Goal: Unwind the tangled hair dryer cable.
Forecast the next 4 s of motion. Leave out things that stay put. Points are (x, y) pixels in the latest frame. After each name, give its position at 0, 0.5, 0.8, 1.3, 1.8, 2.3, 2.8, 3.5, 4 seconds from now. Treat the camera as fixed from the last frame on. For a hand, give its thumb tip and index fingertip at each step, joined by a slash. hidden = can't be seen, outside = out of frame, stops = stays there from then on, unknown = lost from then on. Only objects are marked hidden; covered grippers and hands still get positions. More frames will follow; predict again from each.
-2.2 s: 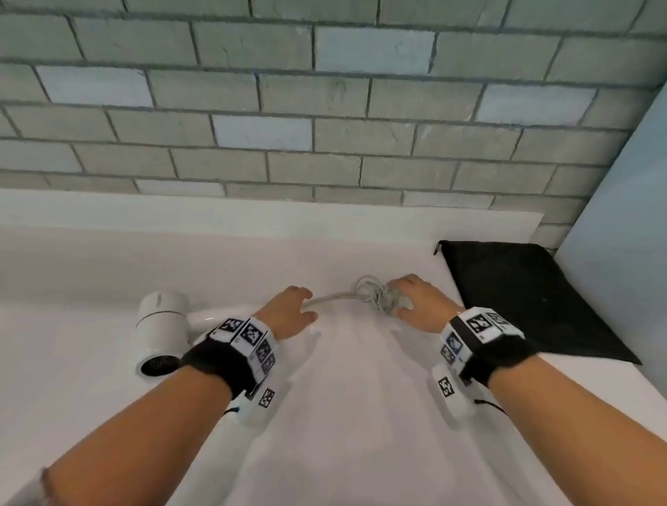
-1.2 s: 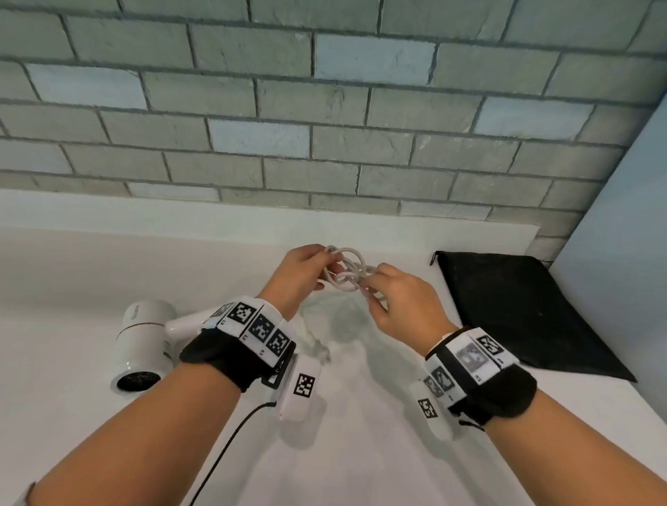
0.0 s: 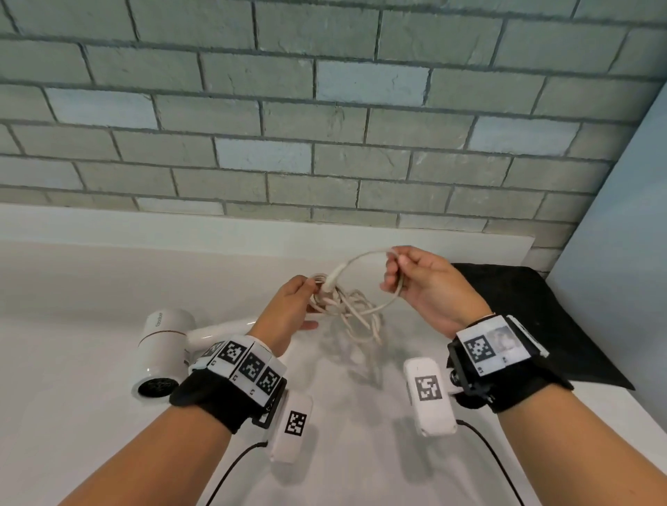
white hair dryer power cord: (352, 299) (361, 307) (349, 300) (349, 297) (360, 290) (367, 286) (377, 305) (380, 291) (375, 321)
left hand: (313, 277)/(323, 289) (338, 277)/(342, 268) (345, 296)/(334, 251) (344, 307)/(342, 251) (316, 248)/(331, 261) (263, 264)/(264, 263) (367, 301)/(363, 302) (342, 261)/(346, 238) (354, 255)/(359, 265)
right hand: (395, 258)/(385, 256) (409, 288)/(405, 283) (369, 280)/(368, 284) (352, 288)/(359, 295) (365, 294)/(366, 278) (392, 285)/(392, 276) (384, 289)/(377, 275) (410, 263)/(397, 248) (395, 270)/(382, 258)

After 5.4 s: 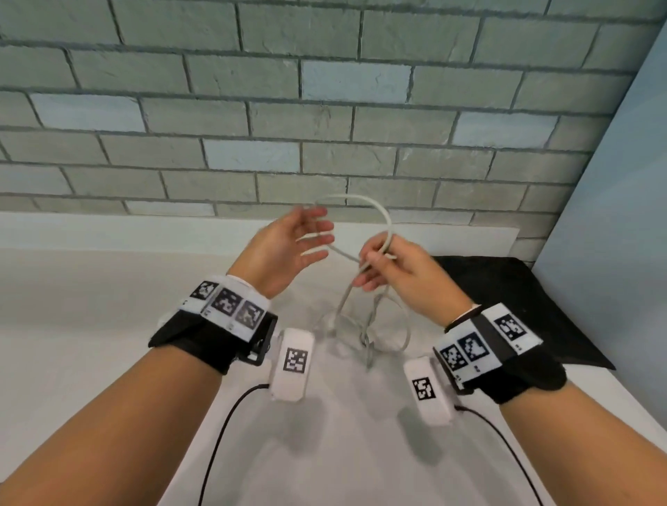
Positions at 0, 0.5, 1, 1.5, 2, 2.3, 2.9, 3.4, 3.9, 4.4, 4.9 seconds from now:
white hair dryer power cord: (367, 287) (377, 241) (396, 246) (346, 286) (330, 276) (341, 280) (310, 272) (328, 299) (350, 275) (338, 282) (333, 304)
left hand: (304, 208)/(329, 214) (380, 308)/(376, 300) (370, 304)/(372, 316) (339, 283)/(342, 292) (307, 259)/(306, 268) (325, 246)/(327, 251) (236, 224)/(240, 220) (310, 209)/(315, 227) (332, 286)/(319, 288) (290, 241)/(294, 251) (298, 234)/(305, 248)
right hand: (366, 254)/(360, 260) (417, 185)/(398, 189) (463, 209)/(451, 198) (398, 276)/(386, 258) (402, 271)/(411, 267) (360, 248)/(341, 237) (360, 288)/(375, 276) (335, 270)/(320, 267) (400, 194)/(389, 198) (411, 218)/(403, 217) (391, 241)/(417, 217)

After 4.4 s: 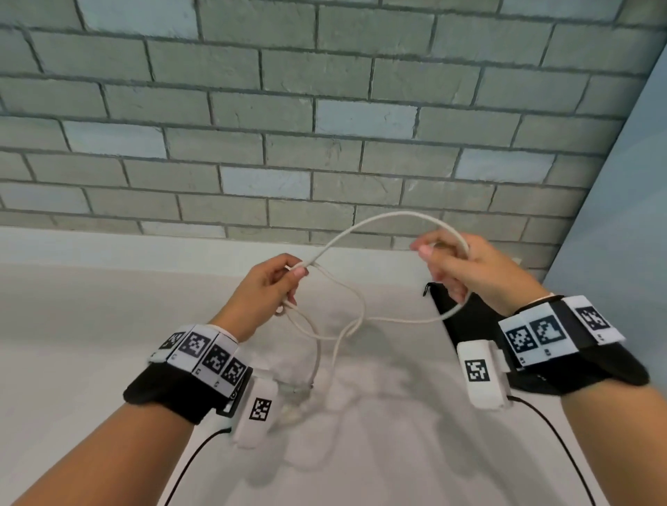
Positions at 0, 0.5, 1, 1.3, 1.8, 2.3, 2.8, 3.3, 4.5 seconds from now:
white hair dryer power cord: (349, 308) (344, 329) (338, 329) (334, 293) (333, 337) (326, 342) (334, 324) (334, 321) (324, 322)
left hand: (304, 267)/(307, 277) (311, 260)/(318, 274) (312, 262)/(320, 276) (282, 264)/(289, 277) (306, 271)/(312, 285) (306, 270)/(312, 284) (311, 308)/(312, 319) (309, 323)/(317, 309) (268, 242)/(277, 257)
right hand: (420, 248)/(412, 247) (401, 270)/(426, 248) (339, 328)/(317, 302) (434, 266)/(426, 257) (371, 323)/(340, 301) (352, 339)/(334, 338) (406, 267)/(399, 254) (428, 250)/(415, 242) (352, 312)/(353, 315)

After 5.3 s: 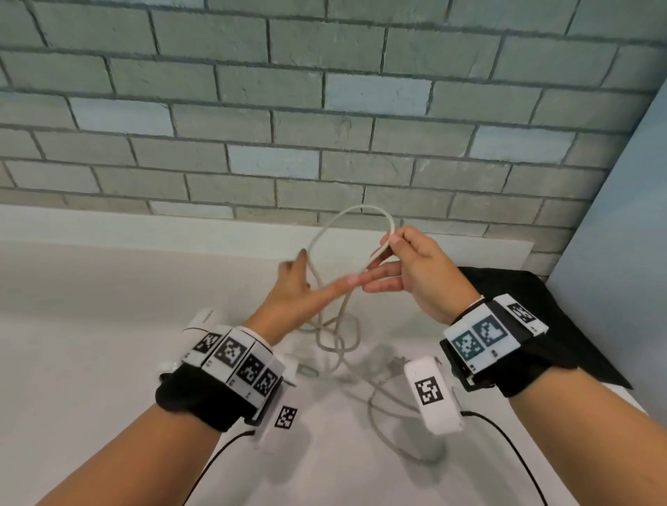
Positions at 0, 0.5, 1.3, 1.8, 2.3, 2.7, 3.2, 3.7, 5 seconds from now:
white hair dryer power cord: (344, 318) (368, 312) (337, 302) (331, 281) (332, 295) (336, 279) (335, 285) (349, 286) (359, 272)
left hand: (358, 275)/(320, 251) (343, 310)/(353, 318) (324, 268)/(335, 279) (300, 265)/(311, 272) (318, 271)/(331, 275) (299, 264)/(308, 264) (319, 255)/(323, 193) (328, 238)/(337, 202) (334, 214)/(339, 247)
right hand: (390, 232)/(382, 245) (462, 168)/(450, 173) (366, 294)/(356, 283) (450, 241)/(440, 233) (343, 292)/(337, 277) (426, 243)/(419, 236) (415, 271)/(410, 259) (371, 248)/(364, 256) (378, 233)/(377, 230)

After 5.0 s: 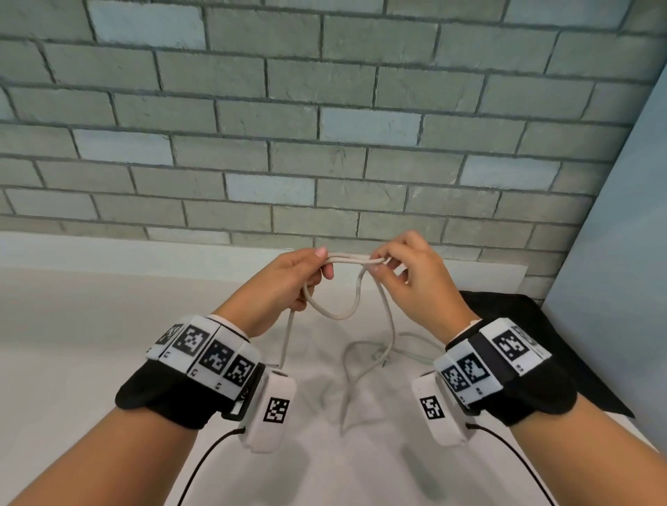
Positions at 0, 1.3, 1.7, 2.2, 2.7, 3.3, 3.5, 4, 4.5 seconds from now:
white hair dryer power cord: (352, 303) (357, 311) (355, 323) (346, 334) (379, 258) (346, 334) (354, 328) (374, 296) (349, 328)
left hand: (327, 245)/(332, 277) (322, 284)/(312, 298) (315, 261)/(304, 283) (343, 286)/(329, 298) (315, 337)/(317, 322) (331, 301)/(338, 303) (331, 307)/(336, 293) (327, 309)/(317, 306) (317, 330)/(322, 321)
right hand: (370, 262)/(369, 259) (453, 222)/(455, 215) (404, 282)/(397, 346) (347, 341)/(344, 345) (505, 146)/(495, 153) (346, 289)/(338, 275) (362, 268)/(357, 281) (450, 184)/(442, 197) (424, 238)/(419, 247)

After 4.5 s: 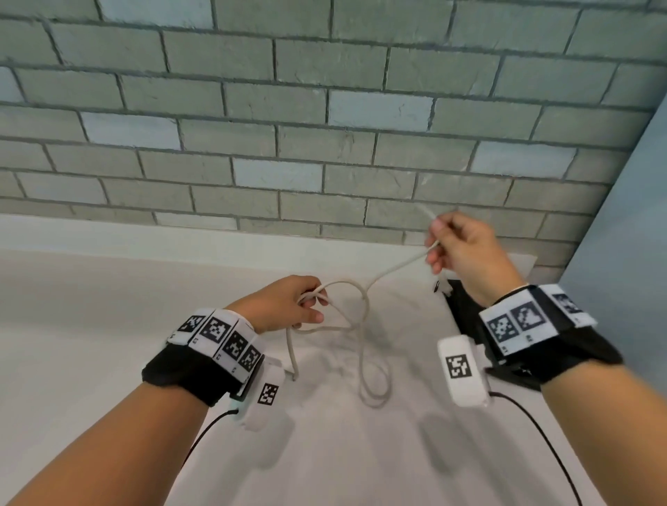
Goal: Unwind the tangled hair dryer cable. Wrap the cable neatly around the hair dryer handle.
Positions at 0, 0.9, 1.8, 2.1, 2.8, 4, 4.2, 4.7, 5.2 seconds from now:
white hair dryer: (180, 357) (180, 357) (270, 346) (264, 354) (263, 366) (265, 352) (254, 346) (295, 377) (293, 366)
white hair dryer power cord: (356, 313) (338, 312) (337, 338) (328, 358) (348, 304) (335, 319) (334, 319) (337, 306) (311, 293)
left hand: (325, 314)/(329, 306) (265, 191)/(278, 179) (334, 249)/(343, 274) (285, 240)/(290, 268) (291, 250)/(299, 273) (260, 220)/(264, 185) (291, 236)/(319, 236) (313, 250)/(352, 260) (303, 239)/(329, 232)
right hand: (434, 224)/(428, 232) (386, 356)/(398, 350) (316, 233)/(308, 223) (337, 326)/(327, 317) (400, 315)/(393, 279) (344, 319)/(346, 319) (345, 268)/(336, 268) (331, 210)/(336, 224) (301, 305)/(298, 299)

